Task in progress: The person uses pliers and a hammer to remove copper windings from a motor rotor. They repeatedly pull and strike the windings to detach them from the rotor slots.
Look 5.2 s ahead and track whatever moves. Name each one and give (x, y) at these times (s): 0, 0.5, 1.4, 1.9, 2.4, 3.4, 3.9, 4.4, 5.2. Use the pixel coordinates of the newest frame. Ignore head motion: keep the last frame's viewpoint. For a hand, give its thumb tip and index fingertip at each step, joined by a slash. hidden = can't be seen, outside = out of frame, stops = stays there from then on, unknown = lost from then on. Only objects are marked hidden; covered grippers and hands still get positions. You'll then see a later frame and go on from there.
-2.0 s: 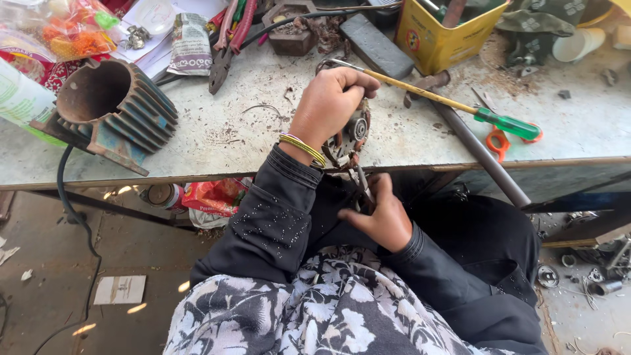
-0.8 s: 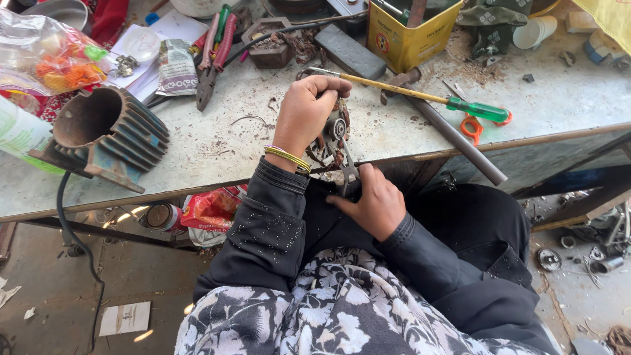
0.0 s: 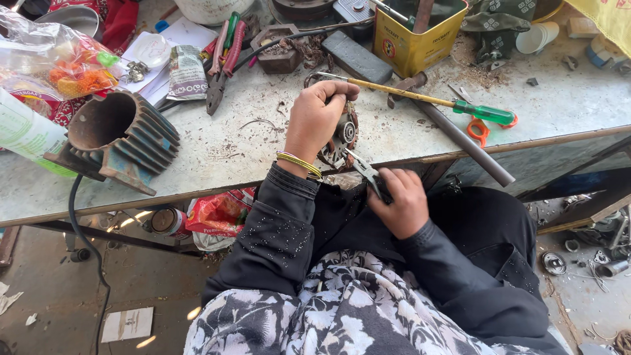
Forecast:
round slotted motor rotor with copper windings: (340, 135) (335, 135) (332, 132) (340, 127) (338, 128) (331, 133) (327, 141) (325, 145) (331, 135)
silver needle-nose pliers: (367, 172) (369, 168) (355, 176) (360, 172) (366, 166) (358, 170) (347, 184) (358, 183) (349, 181)
left hand: (341, 94)/(355, 90) (335, 93)/(347, 90) (329, 98)/(339, 92) (346, 97)/(351, 89) (341, 94)/(349, 88) (338, 103)/(346, 94) (333, 115)/(341, 107) (330, 114)/(336, 103) (331, 103)/(340, 96)
right hand: (371, 190)/(381, 170) (376, 187)/(385, 166) (354, 193)/(355, 202) (362, 191)/(363, 202) (372, 178)/(379, 171) (361, 185)/(366, 175) (348, 208)/(351, 211) (360, 195)/(362, 195) (351, 191)/(346, 212)

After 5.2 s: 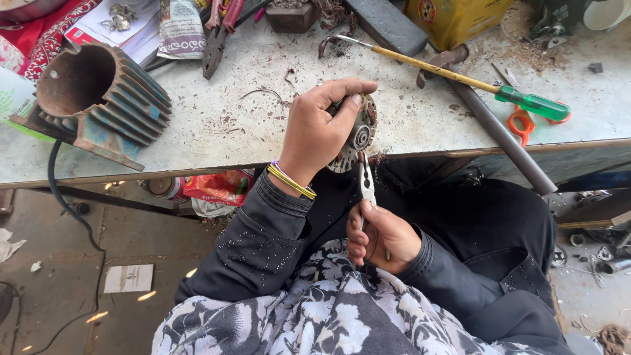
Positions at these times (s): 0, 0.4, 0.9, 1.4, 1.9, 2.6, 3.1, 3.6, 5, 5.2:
round slotted motor rotor with copper windings: (354, 135) (355, 137) (349, 143) (344, 176) (360, 148) (326, 138) (332, 128) hidden (330, 114) (315, 121)
silver needle-nose pliers: (368, 188) (368, 187) (368, 188) (375, 203) (387, 175) (347, 151) (364, 154) (373, 115) (365, 90) (365, 94)
left hand: (358, 94)/(372, 85) (352, 101)/(368, 90) (335, 120)/(349, 108) (358, 154)/(357, 128) (376, 132)/(377, 117) (323, 108)/(328, 99) (343, 117)/(341, 92) (368, 103)/(372, 94) (341, 77)/(344, 69) (325, 84)/(330, 76)
right hand: (369, 200)/(361, 225) (370, 202)/(363, 225) (368, 201)/(362, 224) (371, 218)/(365, 218) (374, 184)/(377, 195) (353, 161)/(343, 184) (379, 157)/(369, 174) (390, 85)/(356, 87) (388, 46)/(394, 36) (402, 65)/(407, 55)

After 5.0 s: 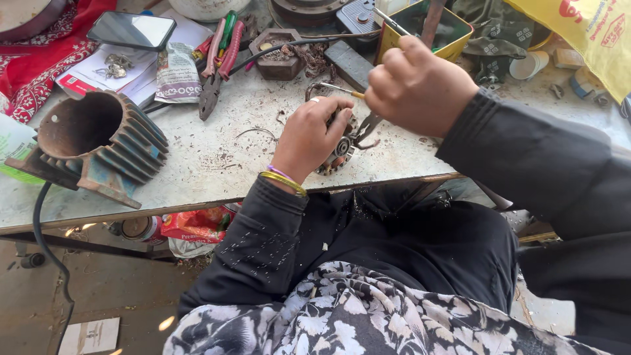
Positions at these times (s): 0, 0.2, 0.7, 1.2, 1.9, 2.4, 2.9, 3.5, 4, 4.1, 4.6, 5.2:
round slotted motor rotor with copper windings: (338, 144) (327, 150) (308, 158) (301, 160) (312, 155) (312, 150) (310, 144) (304, 144) (306, 145) (308, 144) (316, 148) (325, 150)
silver needle-nose pliers: (370, 123) (368, 127) (374, 159) (341, 180) (351, 198) (344, 170) (335, 151) (328, 153) (326, 152) (327, 151) (338, 150) (360, 151)
left hand: (348, 114)/(348, 108) (336, 119)/(339, 113) (304, 131)/(312, 125) (284, 137)/(291, 126) (293, 131)/(302, 123) (291, 129)/(299, 120) (291, 124)/(299, 116) (307, 129)/(293, 117) (313, 127)/(295, 117) (317, 127)/(298, 119) (319, 127)/(302, 121) (319, 124)/(310, 108)
right hand: (387, 90)/(391, 83) (397, 104)/(401, 96) (376, 170)/(390, 169) (337, 195)/(325, 210) (351, 218)/(335, 209) (346, 183)/(334, 195) (341, 163)/(327, 181) (334, 163)/(344, 156) (315, 188)/(339, 145) (309, 202)/(343, 144) (334, 206)/(355, 141) (366, 178)/(370, 144)

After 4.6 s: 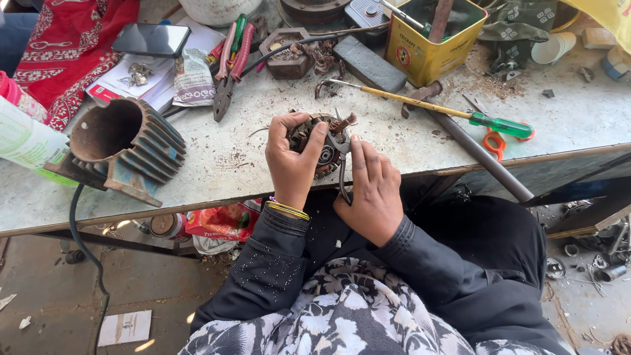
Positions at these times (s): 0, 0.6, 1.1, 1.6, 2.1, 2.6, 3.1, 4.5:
round slotted motor rotor with copper windings: (319, 146) (327, 147) (329, 154) (327, 155) (338, 155) (343, 152) (340, 144) (328, 145)
silver needle-nose pliers: (342, 147) (363, 148) (370, 156) (362, 159) (370, 163) (373, 161) (378, 152) (382, 144)
small clump of copper winding: hidden hidden hidden (343, 162) (361, 149) (366, 144) (364, 132) (374, 124)
left hand: (322, 125)/(305, 120) (320, 122)/(312, 107) (319, 125)/(321, 120) (312, 127)/(313, 117) (342, 118)/(337, 120) (344, 109)/(348, 117) (336, 104)/(340, 112) (303, 109)/(314, 116)
right hand: (340, 203)/(358, 138) (370, 174)/(373, 140) (387, 180)/(367, 179) (366, 173)/(353, 177) (386, 168)/(374, 206) (388, 169)/(385, 204) (385, 171)/(374, 168) (395, 155)/(375, 172)

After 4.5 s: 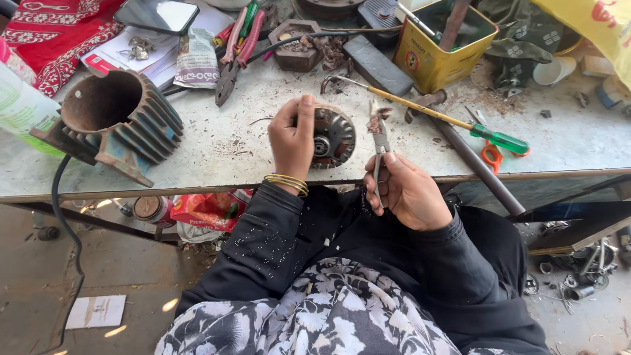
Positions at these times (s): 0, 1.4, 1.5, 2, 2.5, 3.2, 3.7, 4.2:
round slotted motor rotor with copper windings: (327, 138) (316, 91) stops
silver needle-nose pliers: (382, 142) (369, 104) (371, 98) (370, 101) (368, 101) (381, 99) (388, 104) (405, 111)
small clump of copper winding: (376, 121) hidden hidden hidden (347, 83) hidden hidden (315, 62)
left hand: (307, 99)/(317, 108) (358, 87)/(372, 48) (357, 95)/(374, 62) (358, 93)/(367, 84) (358, 93)/(364, 84) (351, 54)/(349, 51) (341, 34)/(323, 30) (299, 85)/(308, 78)
right hand: (393, 153)/(372, 168) (370, 120)/(390, 84) (371, 118)/(391, 83) (379, 124)/(389, 93) (375, 114)/(375, 95) (385, 114)/(396, 93) (391, 119)/(403, 96) (399, 116)/(413, 100)

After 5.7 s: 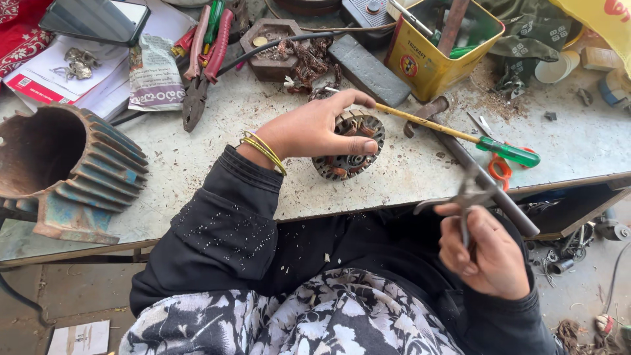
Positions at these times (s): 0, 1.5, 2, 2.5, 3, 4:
round slotted motor rotor with copper windings: (348, 144) (368, 182) (377, 166) (384, 192) (408, 249) (495, 207)
silver needle-nose pliers: (465, 197) (385, 224) (385, 221) (395, 229) (395, 247) (425, 232)
left hand: (371, 152)/(367, 108) (393, 166)/(405, 147) (393, 149)/(395, 149) (397, 154)/(391, 138) (406, 227)/(385, 173) (477, 163)/(473, 149)
right hand: (479, 219)/(444, 210) (387, 244)/(381, 233) (386, 237)/(381, 231) (393, 242)/(397, 238) (401, 273)/(395, 273) (434, 247)/(421, 243)

